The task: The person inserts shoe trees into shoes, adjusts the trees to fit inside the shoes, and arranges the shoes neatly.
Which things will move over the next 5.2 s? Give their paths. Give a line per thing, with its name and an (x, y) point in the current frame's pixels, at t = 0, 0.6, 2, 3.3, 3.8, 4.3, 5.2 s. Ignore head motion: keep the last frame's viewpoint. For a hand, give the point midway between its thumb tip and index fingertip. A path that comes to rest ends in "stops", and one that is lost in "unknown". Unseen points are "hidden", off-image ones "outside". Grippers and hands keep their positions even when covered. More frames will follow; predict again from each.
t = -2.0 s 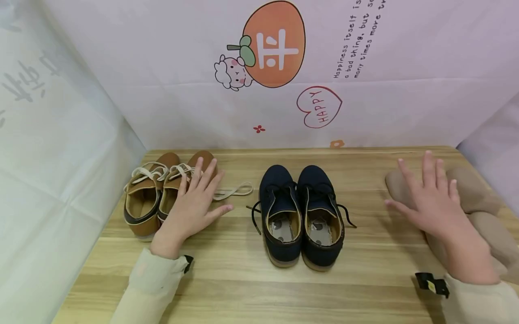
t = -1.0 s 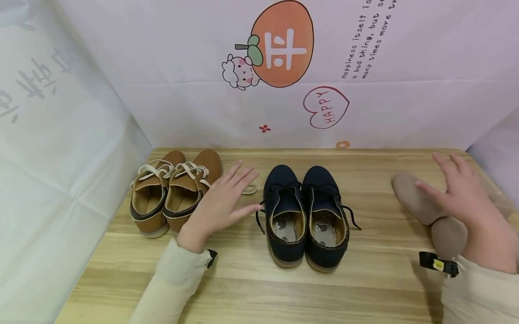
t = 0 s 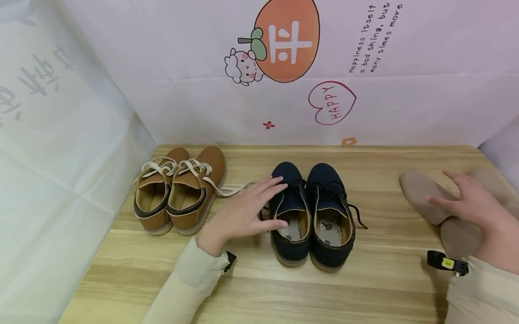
beige foam shoe tree: (424, 196) (424, 196) (420, 193) (416, 192) (421, 189) (419, 189) (415, 182)
right hand: (443, 181) (438, 190) (433, 193) (435, 194) (440, 188) (438, 186) (436, 181)

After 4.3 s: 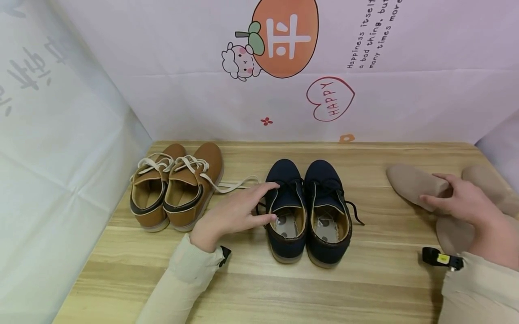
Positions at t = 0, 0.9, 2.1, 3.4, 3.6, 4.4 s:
beige foam shoe tree: (417, 186) (413, 179) (406, 173) (393, 170) (390, 170) (381, 169)
right hand: (436, 184) (433, 178) (423, 173) (407, 171) (404, 171) (396, 170)

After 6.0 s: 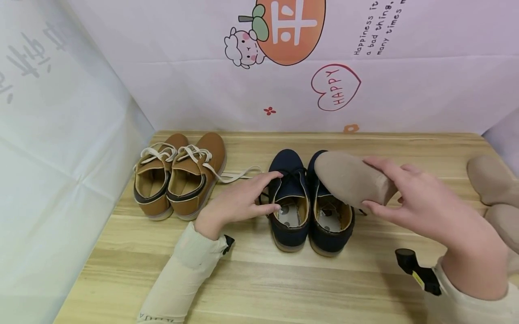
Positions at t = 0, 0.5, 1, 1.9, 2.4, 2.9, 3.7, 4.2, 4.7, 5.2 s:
beige foam shoe tree: (353, 179) (343, 190) (333, 199) (320, 212) (318, 217) (315, 220) (306, 216) (301, 212) (297, 211) (295, 211)
right hand: (370, 183) (361, 193) (348, 202) (333, 214) (330, 217) (325, 212) (310, 206) (310, 212) (306, 207) (310, 202)

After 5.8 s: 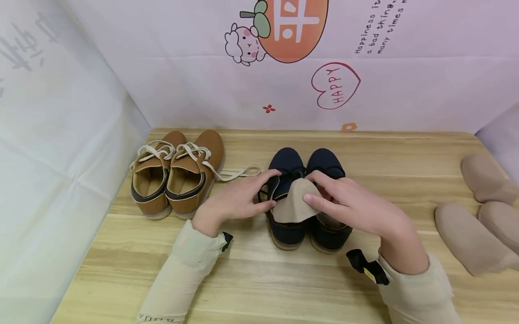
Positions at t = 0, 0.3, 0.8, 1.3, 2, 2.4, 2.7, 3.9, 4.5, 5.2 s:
right hand: (309, 195) (306, 190) (303, 195) (301, 195) (299, 195) (300, 191) (300, 192) (295, 193) stops

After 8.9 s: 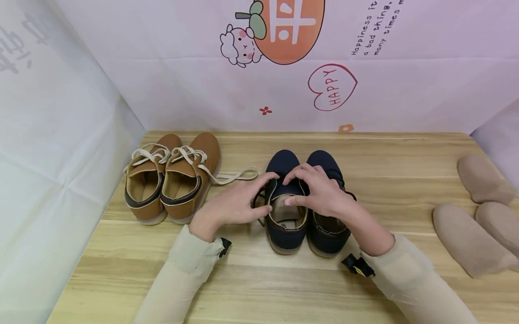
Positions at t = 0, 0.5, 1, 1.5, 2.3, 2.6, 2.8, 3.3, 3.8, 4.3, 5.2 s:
beige foam shoe tree: (286, 210) (285, 209) (285, 206) (284, 205) (283, 201) (281, 201) (279, 200) (276, 198) stops
left hand: (280, 192) (280, 191) (281, 191) (280, 191) (279, 191) (275, 190) (274, 189) (271, 186) (270, 186) (271, 186) (278, 182)
right hand: (289, 193) (288, 193) (288, 191) (288, 189) (289, 187) (286, 187) (284, 186) (282, 183) (282, 185) (297, 185) (311, 181)

